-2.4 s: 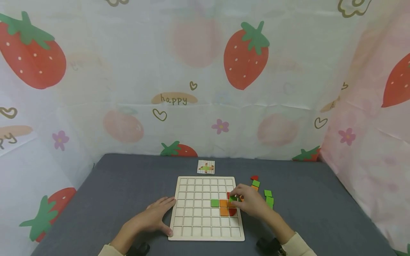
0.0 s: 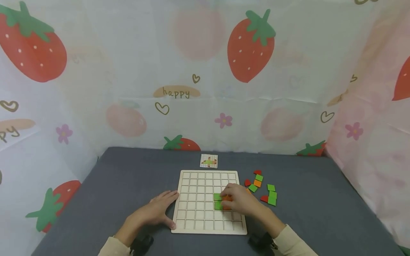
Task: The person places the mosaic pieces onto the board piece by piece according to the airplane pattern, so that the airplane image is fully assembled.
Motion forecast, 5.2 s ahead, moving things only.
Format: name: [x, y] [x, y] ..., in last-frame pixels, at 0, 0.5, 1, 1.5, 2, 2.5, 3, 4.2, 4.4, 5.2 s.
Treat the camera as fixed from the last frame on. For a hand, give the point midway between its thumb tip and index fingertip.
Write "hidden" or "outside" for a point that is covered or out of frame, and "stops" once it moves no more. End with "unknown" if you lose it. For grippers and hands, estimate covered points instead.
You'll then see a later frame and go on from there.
green square tile: [271, 188] [271, 188] [271, 187] [271, 187] [271, 187] [271, 187] [270, 187] [267, 185] [265, 186] [256, 190]
right hand: [217, 196] [236, 185] [249, 181] [256, 180] [259, 183] [260, 184] [259, 184] [255, 184] [253, 184] [245, 187]

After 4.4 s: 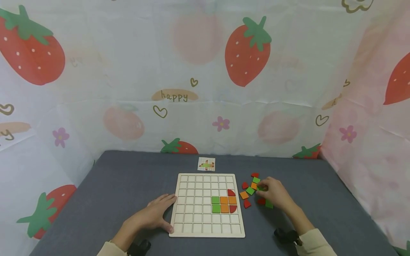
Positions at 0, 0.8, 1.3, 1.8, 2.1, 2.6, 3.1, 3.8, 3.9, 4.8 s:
green square tile: [262, 188] [253, 192] [245, 196] [237, 201] [231, 204] [223, 209] [218, 213] [217, 215] [217, 215] [213, 203]
right hand: [250, 187] [242, 190] [235, 194] [228, 197] [222, 201] [214, 207] [210, 211] [209, 213] [209, 213] [205, 201]

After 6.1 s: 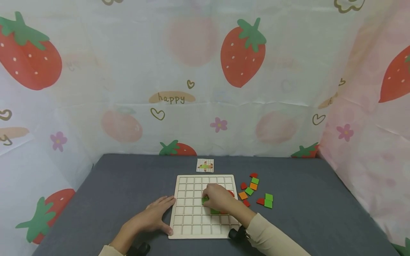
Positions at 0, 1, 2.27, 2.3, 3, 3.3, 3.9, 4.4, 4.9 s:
right hand: [201, 197] [234, 186] [257, 193] stops

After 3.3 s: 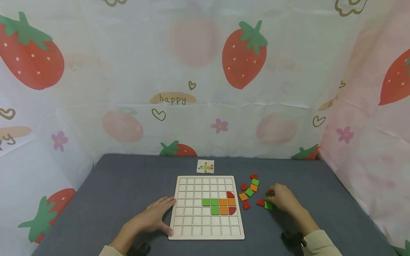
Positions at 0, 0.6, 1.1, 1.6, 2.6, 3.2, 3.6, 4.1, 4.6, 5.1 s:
green square tile: [270, 196] [269, 196] [269, 195] [268, 195] [238, 199] [224, 201] [216, 203] [209, 205] [206, 207] [205, 209]
right hand: [259, 193] [259, 193] [259, 193] [256, 193] [229, 196] [215, 198] [208, 200] [202, 203] stops

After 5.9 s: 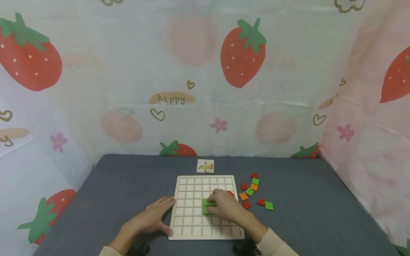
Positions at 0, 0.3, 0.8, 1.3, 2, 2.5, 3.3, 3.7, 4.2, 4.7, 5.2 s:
green square tile: [269, 206] [269, 206] hidden hidden [269, 204] [269, 204] [269, 204] [269, 203] [266, 204] [255, 200] [242, 197]
right hand: [204, 202] [213, 197] [232, 192] [248, 193] [257, 200] [259, 202] [259, 202] [259, 203] [256, 201] [247, 198] [235, 194]

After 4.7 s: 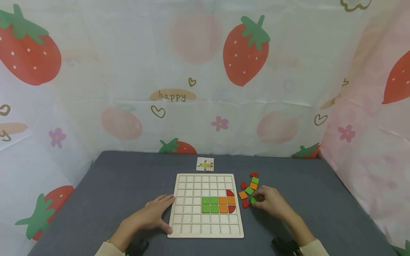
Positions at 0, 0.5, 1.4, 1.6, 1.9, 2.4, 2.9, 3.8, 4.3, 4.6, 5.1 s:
green square tile: [255, 200] [242, 196] [220, 193] [216, 193] [209, 194] [200, 196] [196, 199] stops
right hand: [246, 197] [235, 193] [214, 189] [210, 189] [204, 190] [195, 192] [193, 196] stops

